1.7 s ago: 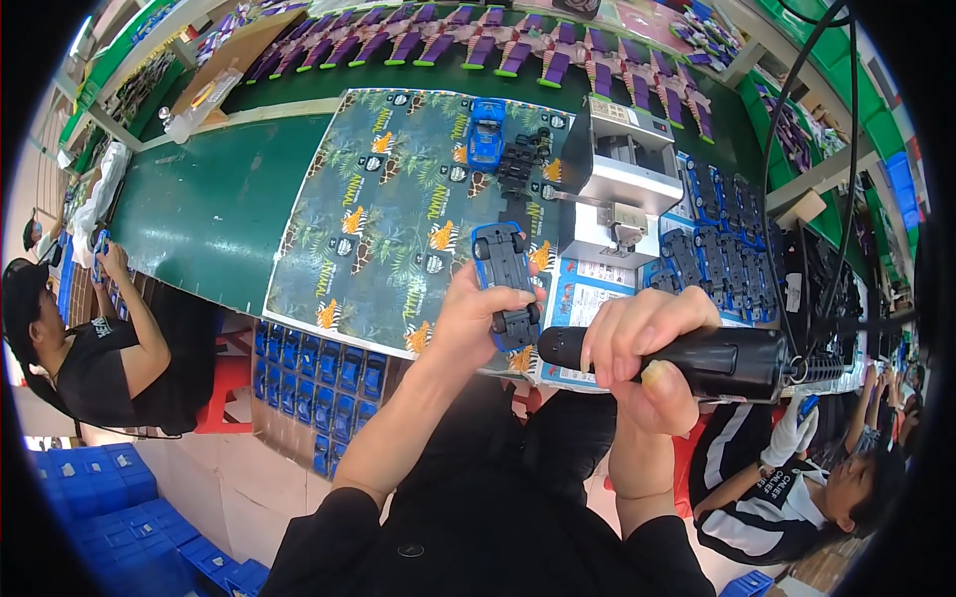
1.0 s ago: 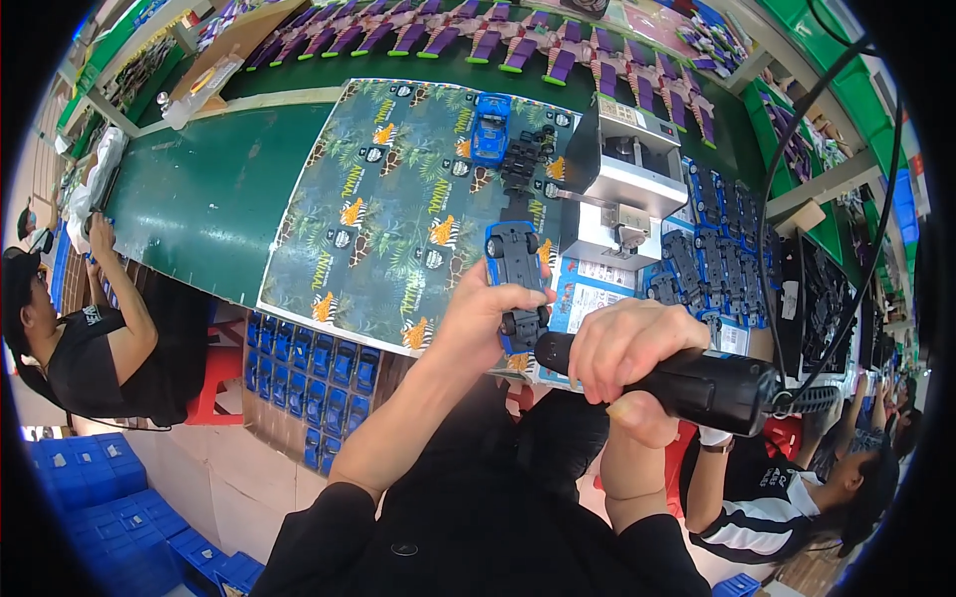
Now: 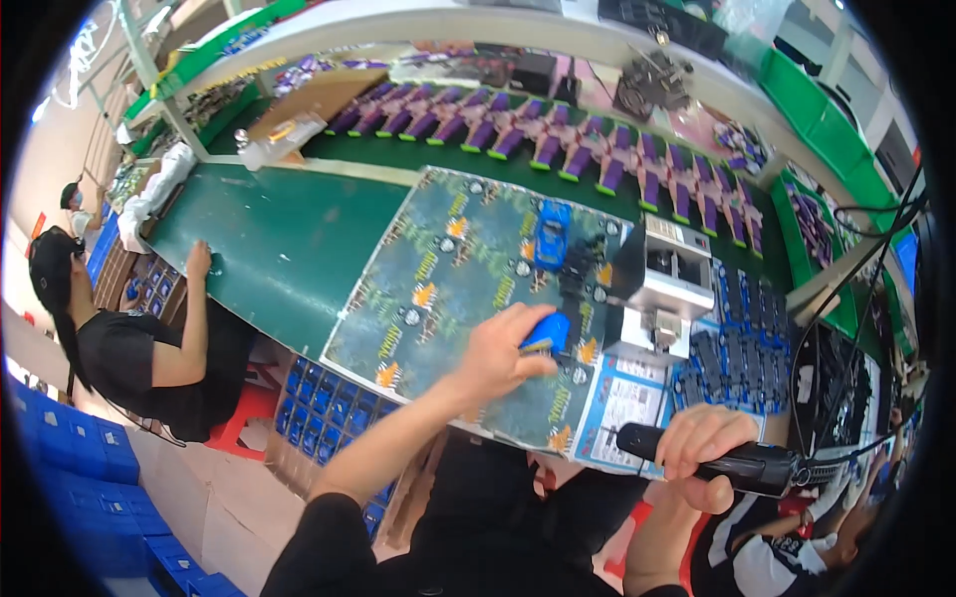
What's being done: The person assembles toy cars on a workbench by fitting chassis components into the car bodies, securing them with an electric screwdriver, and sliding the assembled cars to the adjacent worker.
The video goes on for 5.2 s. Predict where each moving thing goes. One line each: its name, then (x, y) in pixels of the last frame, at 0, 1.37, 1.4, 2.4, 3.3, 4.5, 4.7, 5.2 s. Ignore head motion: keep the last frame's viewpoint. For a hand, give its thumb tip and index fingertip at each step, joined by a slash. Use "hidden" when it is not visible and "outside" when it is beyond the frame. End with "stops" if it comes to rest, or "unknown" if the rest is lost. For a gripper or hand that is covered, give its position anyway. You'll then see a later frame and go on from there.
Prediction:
black electric screwdriver: (705, 455) (798, 519) (797, 519) (725, 314) (678, 405) (718, 319) (705, 408) (654, 436)
blue toy car: hidden (678, 403) (677, 403) (570, 411) (578, 425) (545, 392) (553, 391) (559, 397)
left hand: (550, 334)/(543, 305) (684, 404)/(655, 376) (684, 404)/(656, 377) (588, 393)/(590, 383) (598, 407)/(598, 397) (558, 391)/(555, 351) (569, 397)/(562, 349) (574, 402)/(570, 363)
right hand: (710, 498)/(709, 460) (803, 548)/(804, 519) (804, 548)/(804, 520) (695, 282)/(706, 299) (659, 399)/(668, 388) (691, 287)/(698, 309) (728, 406)/(709, 391) (605, 445)/(635, 428)

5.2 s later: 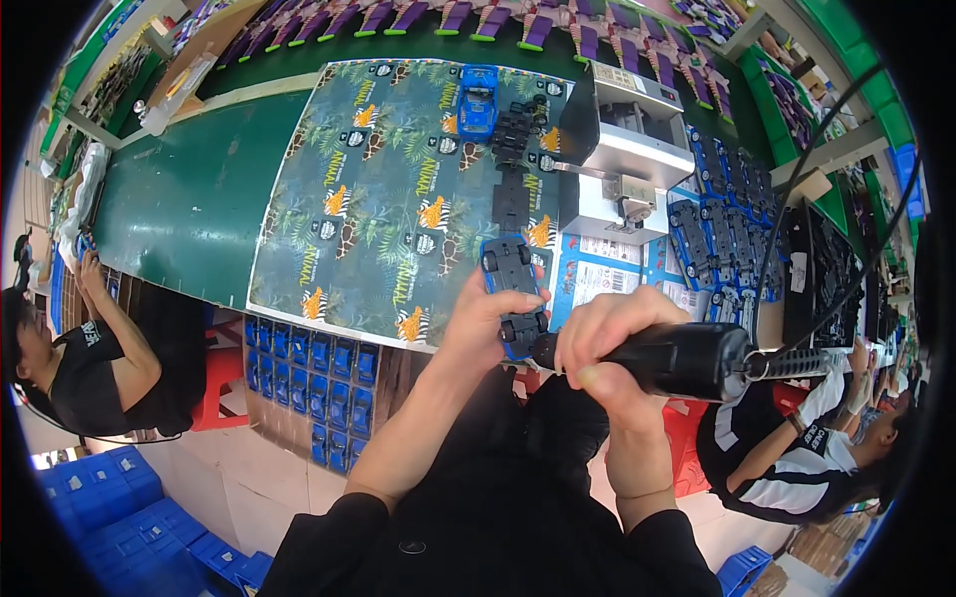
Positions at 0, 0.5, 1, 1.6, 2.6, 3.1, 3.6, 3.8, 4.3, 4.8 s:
black electric screwdriver: (639, 355) (628, 352) (704, 390) (653, 374) (562, 324) (545, 313) (640, 320) (634, 319) (753, 430) (788, 470)
blue toy car: (515, 297) (497, 284) (321, 330) (219, 302) hidden hidden (164, 270) (124, 239) (102, 198) (102, 198)
left hand: (533, 301)/(523, 253) (532, 299)/(529, 249) (429, 227)/(464, 217) (416, 285)/(403, 212) (320, 296)/(419, 193) (445, 266)/(435, 179) (338, 275)/(315, 195) (249, 245)/(203, 192) (600, 364)/(600, 331) (722, 341)/(697, 309)
right hand: (571, 373)/(612, 344) (566, 396)/(603, 357) (728, 447)/(724, 377) (707, 378)/(678, 345) (470, 333)/(517, 278) (478, 317)/(513, 268) (632, 293)/(628, 265) (631, 298)/(625, 268) (752, 467)/(744, 405) (789, 496)/(788, 457)

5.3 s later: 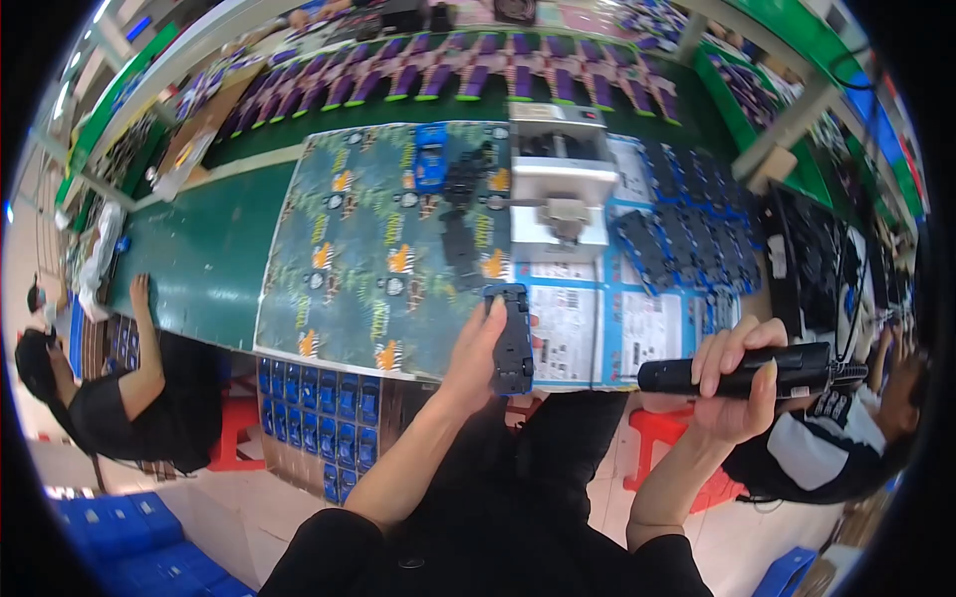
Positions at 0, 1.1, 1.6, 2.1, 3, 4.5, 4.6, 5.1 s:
black electric screwdriver: (735, 373) (621, 187) (602, 269) (648, 214) (555, 289) (531, 292) (562, 272) (631, 204)
blue toy car: (508, 339) (459, 319) (449, 321) (449, 322) (445, 326) (440, 324) (438, 314) (437, 296)
left hand: (510, 309)/(517, 302) (496, 316)/(494, 301) (495, 310)/(495, 293) (496, 319)/(493, 298) (499, 317)/(500, 304) (495, 315)/(495, 295) (481, 302)/(482, 287) (483, 319)/(470, 267)
right hand: (771, 376)/(755, 341) (572, 158)/(599, 170) (631, 237)/(624, 231) (644, 166)/(654, 177) (559, 270)/(561, 260) (531, 284)/(539, 270) (583, 254)/(581, 244) (599, 165)/(619, 174)

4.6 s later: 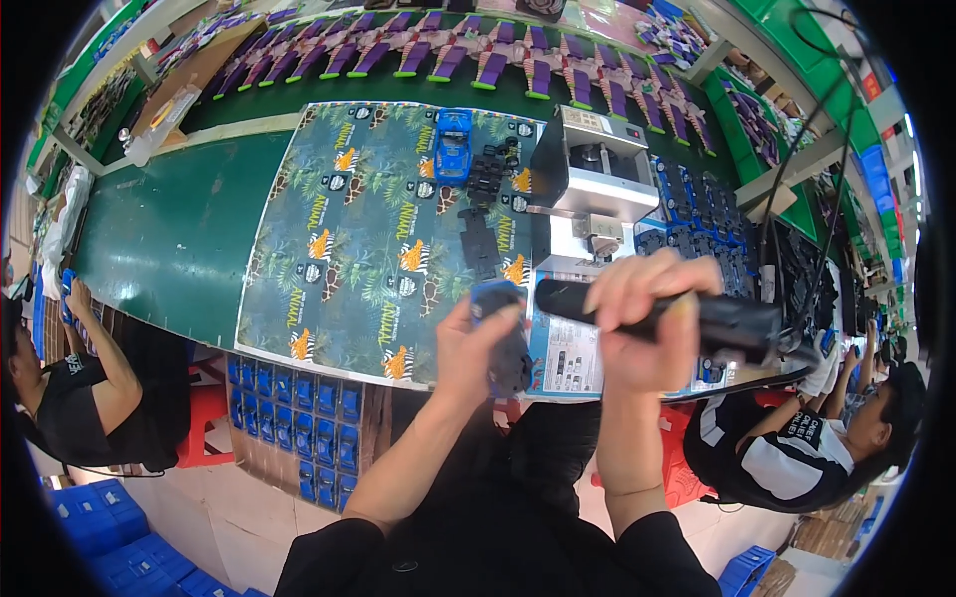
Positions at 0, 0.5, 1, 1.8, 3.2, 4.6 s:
black electric screwdriver: (657, 315) (698, 246) (680, 276) (671, 272) (681, 293) (627, 345)
blue toy car: (502, 337) (507, 310) (474, 297) (385, 292) (431, 298) (460, 319)
left hand: (508, 312)/(507, 294) (509, 330)/(493, 271) (530, 332)/(504, 266) (536, 320)/(501, 248) (549, 323)/(524, 253) (498, 311)/(482, 274)
right hand: (686, 303)/(673, 288) (678, 203)/(689, 213) (763, 254)/(727, 242) (773, 248)/(733, 240) (781, 291)/(746, 271) (627, 343)/(624, 319)

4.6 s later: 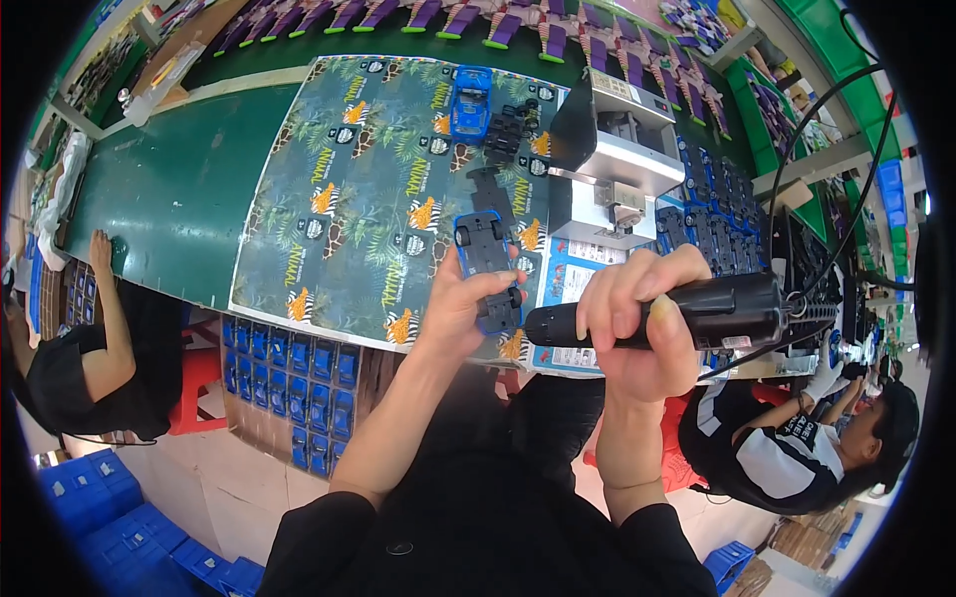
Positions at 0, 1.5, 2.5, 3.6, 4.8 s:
black electric screwdriver: (657, 318) (673, 383) (702, 368) (786, 402) (729, 263)
blue toy car: (488, 272) (460, 295) (77, 236) hidden hidden
blue toy car: hidden hidden hidden (559, 329) (524, 321)
left hand: (508, 277)/(493, 237) (433, 229)/(501, 231) (535, 332)/(538, 285) (574, 312)/(568, 289) (534, 293)/(538, 278)
right hand: (659, 316)/(655, 289) (684, 436)/(680, 372) (700, 375)/(695, 353) (800, 412)/(794, 389) (734, 224)/(728, 226)

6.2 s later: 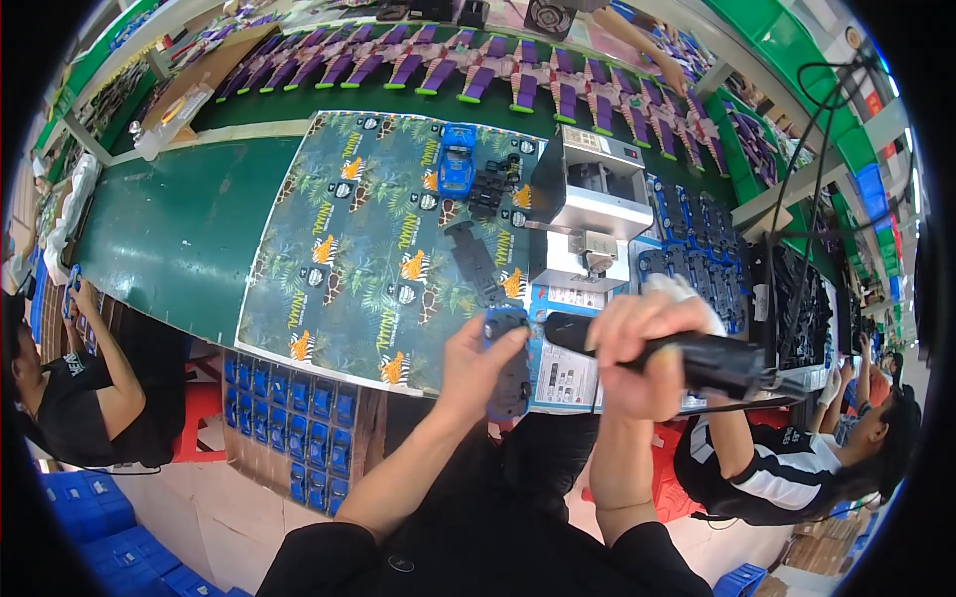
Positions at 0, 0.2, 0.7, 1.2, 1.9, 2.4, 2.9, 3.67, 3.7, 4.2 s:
black electric screwdriver: (654, 349) (714, 286) (647, 243) (620, 383) (581, 394) (583, 395) (577, 398) (627, 409) (626, 408) (593, 400)
blue toy car: (508, 363) (467, 341) (466, 343) (477, 341) (479, 340) (481, 343) (485, 346) (473, 351) stops
left hand: (520, 340)/(518, 319) (476, 333)/(472, 296) (478, 349)/(469, 296) (495, 343)/(482, 300) (489, 343)/(489, 307) (492, 336)/(496, 299) (498, 327)/(502, 310) (469, 322)/(490, 304) stops
right hand: (667, 355)/(657, 333) (716, 256)/(714, 262) (607, 218)/(626, 232) (619, 389)/(609, 362) (518, 444)/(541, 402) (565, 476)/(567, 412) (564, 481)/(556, 420) (671, 467)/(641, 427) (670, 465)/(641, 425) (567, 478)/(574, 415)

